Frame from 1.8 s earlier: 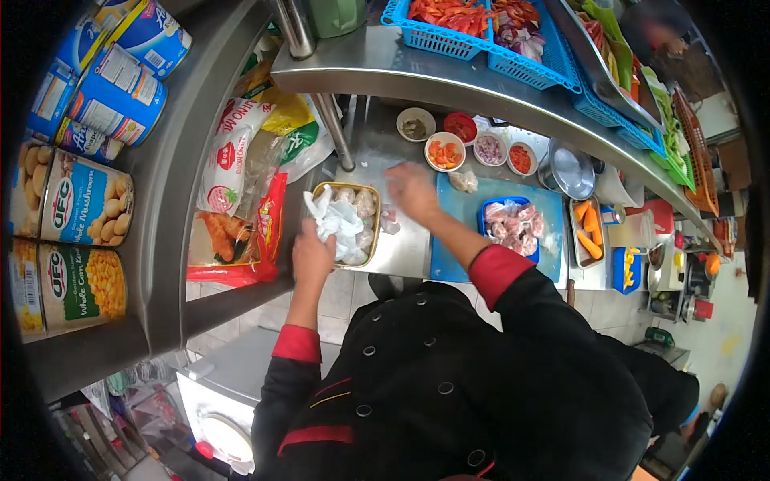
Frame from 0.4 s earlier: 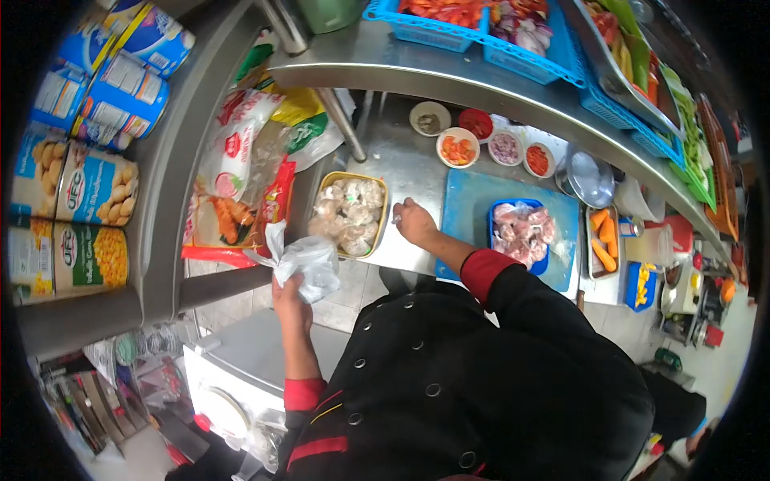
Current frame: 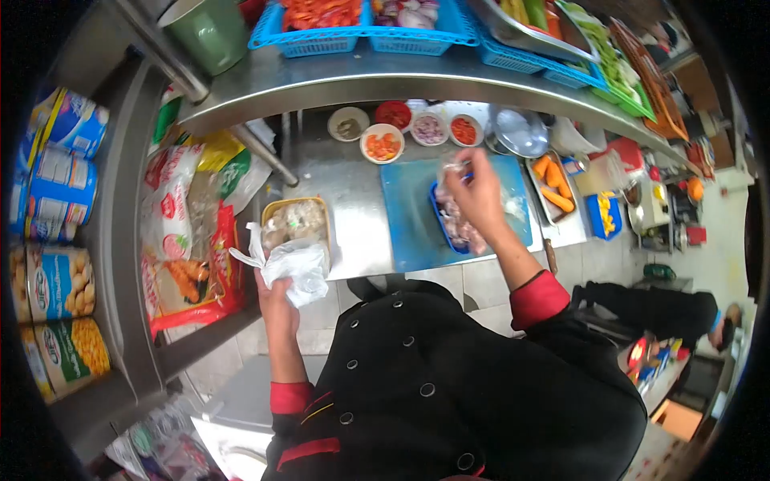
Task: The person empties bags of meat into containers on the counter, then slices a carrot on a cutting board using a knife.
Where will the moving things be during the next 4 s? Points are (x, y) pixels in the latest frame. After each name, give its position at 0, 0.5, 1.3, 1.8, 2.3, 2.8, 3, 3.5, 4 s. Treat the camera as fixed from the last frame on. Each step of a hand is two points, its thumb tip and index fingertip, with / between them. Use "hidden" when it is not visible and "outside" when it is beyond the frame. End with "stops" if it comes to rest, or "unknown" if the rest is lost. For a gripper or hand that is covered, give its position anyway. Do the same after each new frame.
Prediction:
white plastic bag: (295, 267) (349, 236) (473, 232) (360, 289) (296, 302) (276, 231) (283, 227) (249, 257) (291, 310)
blue tub of raw meat: (457, 216) (457, 216) (457, 216) (468, 211) (466, 210) (470, 210) (466, 211) (383, 221) (253, 260)
left hand: (286, 278)/(270, 249) (323, 232)/(334, 207) (479, 223)/(461, 204) (375, 281)/(363, 279) (314, 300)/(298, 291) (282, 244)/(271, 231) (286, 244)/(278, 230) (258, 255)/(249, 248) (276, 294)/(262, 280)
right hand: (448, 174)/(455, 161) (521, 214)/(530, 201) (498, 252)/(488, 232) (492, 230)/(486, 214) (486, 223)/(476, 205) (486, 219)/(483, 214) (482, 220)/(481, 216) (423, 247)/(415, 236) (300, 277)/(308, 238)

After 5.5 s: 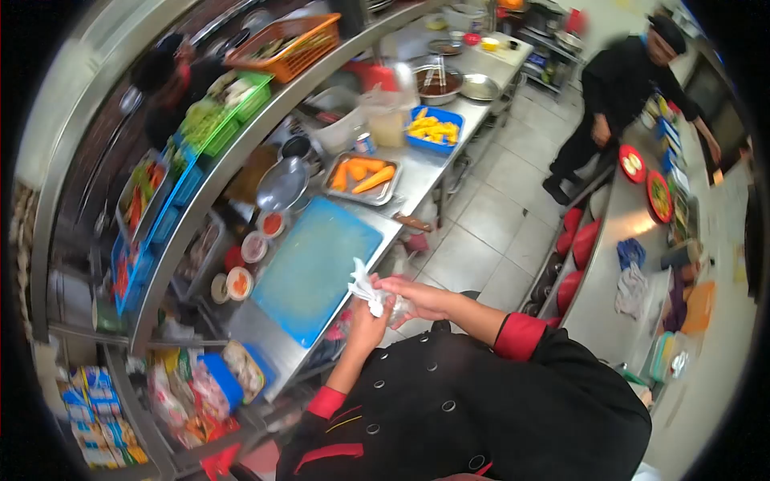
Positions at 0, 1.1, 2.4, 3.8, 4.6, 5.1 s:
white plastic bag: (371, 292) (563, 228) (585, 148) (596, 99) hidden hidden
left hand: (391, 296)/(373, 275) (514, 136)/(514, 126) (500, 131)/(497, 129) (498, 53)/(493, 51) (520, 130)/(510, 130) (516, 182)/(508, 190)
right hand: (386, 280)/(373, 287) (563, 224)/(565, 221) (586, 146)/(588, 146) (593, 96)/(594, 100) (559, 162)/(560, 165) (569, 136)/(561, 140)

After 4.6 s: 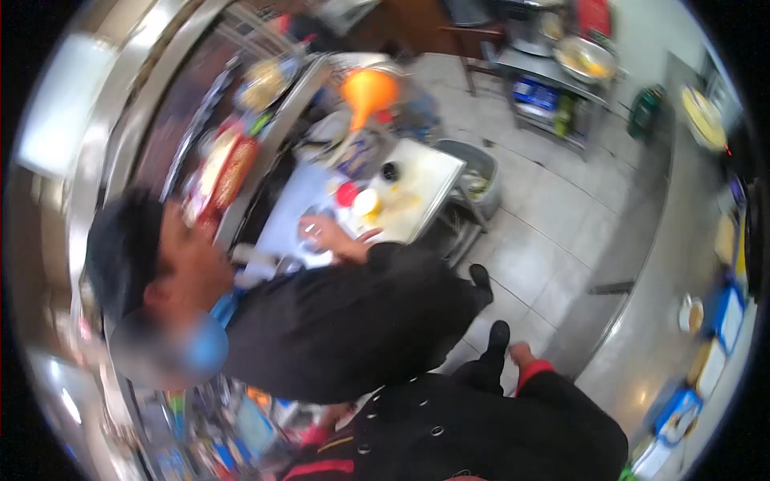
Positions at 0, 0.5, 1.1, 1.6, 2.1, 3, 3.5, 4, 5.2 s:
cleaver with wooden handle: hidden (275, 426) (275, 426) (275, 426) (273, 420) (264, 421) (259, 423) (265, 420) (252, 423)
left hand: (357, 392)/(355, 383) (356, 427)/(357, 424) (359, 455)/(363, 453) (342, 471)/(344, 469) outside/(342, 479) (249, 441)/(252, 440) (235, 456)/(235, 454) (242, 464)/(243, 461) (285, 474)/(289, 471)
right hand: (505, 346)/(506, 349) (470, 375)/(466, 367) (335, 406)/(339, 395) (306, 429)/(302, 428) (278, 434)/(268, 421) (265, 436)/(262, 427) (256, 432)/(254, 425) (260, 431)/(259, 424) (241, 436)/(244, 436)

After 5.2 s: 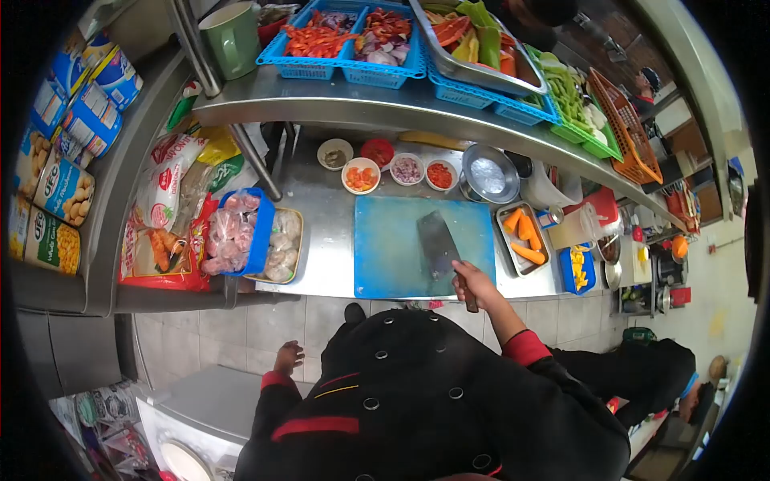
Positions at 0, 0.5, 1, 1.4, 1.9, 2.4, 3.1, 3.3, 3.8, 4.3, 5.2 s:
cleaver with wooden handle: (439, 247) (455, 246) (445, 248) (441, 244) (441, 244) (449, 246) (452, 249) (454, 250) (462, 252) (456, 247) (475, 261)
peeled carrot: (528, 254) (528, 254) (528, 254) (520, 251) (469, 253) (398, 252) (407, 263) (407, 263) (407, 263) (407, 263) (444, 265)
round steel plate: (490, 173) (490, 173) (490, 173) (490, 173) (490, 173) (490, 173) (490, 173) (490, 177) (420, 208) (374, 227) (374, 228)
left hand: (297, 343)/(298, 338) (332, 349)/(329, 344) (358, 366)/(353, 358) (382, 353)/(376, 340) (480, 268)/(468, 254) (416, 259)/(419, 242) (452, 240)/(449, 228) (479, 194)/(470, 200) (392, 222)/(392, 228) (364, 255)/(368, 266) (467, 260)/(472, 253)
right hand: (454, 263)/(457, 269) (482, 279)/(482, 269) (489, 277)/(485, 270) (535, 256)/(537, 246) (503, 277)/(504, 259) (481, 277)/(477, 267) (479, 277)/(477, 265) (479, 275)/(477, 266) (480, 273)/(477, 265) (480, 276)/(480, 262) (506, 277)/(504, 263)

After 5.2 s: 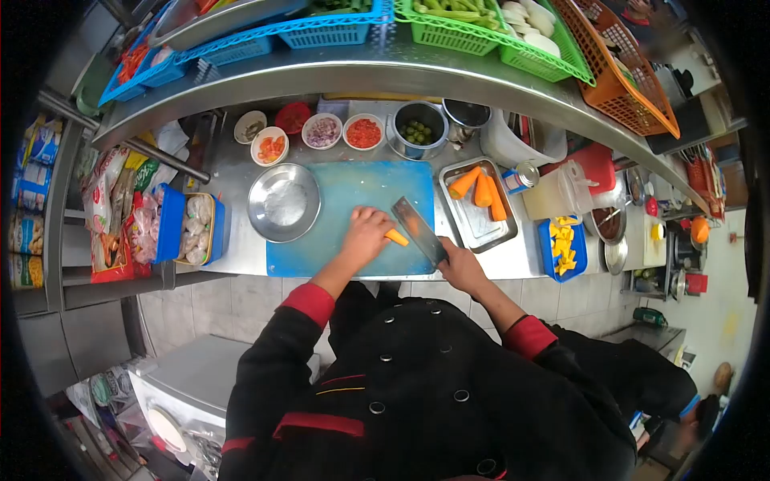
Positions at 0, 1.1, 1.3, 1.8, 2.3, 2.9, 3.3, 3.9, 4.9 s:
cleaver with wooden handle: (419, 232) (393, 233) (398, 210) (397, 210) (404, 217) (395, 229) (404, 239) (389, 228) (391, 230)
peeled carrot: (391, 234) (362, 250) (359, 250) (362, 246) (380, 231) (380, 236) (373, 231) stops
left hand: (387, 235)/(393, 226) (368, 253)/(366, 241) (368, 254)/(365, 241) (368, 250)/(366, 236) (382, 235)/(381, 228) stops
right hand: (440, 258)/(439, 239) (429, 263)/(424, 252) (426, 244)/(419, 235) (425, 248)/(421, 230) (429, 243)/(432, 234) (418, 249)/(420, 239) (429, 260)/(430, 250) (420, 253)/(416, 243) (419, 255)/(415, 243)

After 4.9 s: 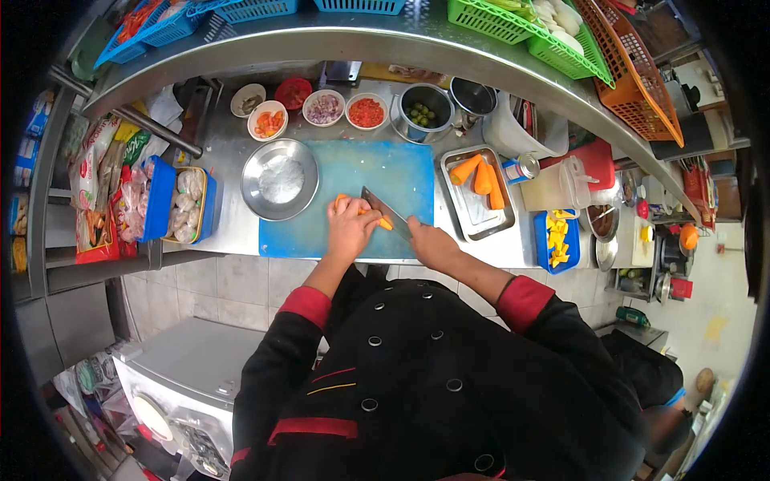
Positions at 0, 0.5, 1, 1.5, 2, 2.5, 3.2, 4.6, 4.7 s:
cleaver with wooden handle: (387, 213) (384, 208) (371, 199) (370, 200) (367, 201) (378, 196) (386, 213) (374, 200) (378, 203)
left hand: (378, 220)/(378, 213) (377, 221)/(377, 214) (377, 219)/(376, 213) (376, 217)/(376, 211) (375, 218)/(374, 213) (371, 217)/(375, 205) (371, 211)/(374, 205) (365, 211)/(367, 198) (364, 211)/(366, 199)
right hand: (419, 238)/(415, 226) (415, 233)/(413, 221) (399, 224)/(400, 213) (402, 229)/(399, 218) (399, 229)/(397, 218) (394, 228)/(401, 215) (412, 246)/(412, 234) (395, 232)/(400, 218) (398, 236)/(403, 220)

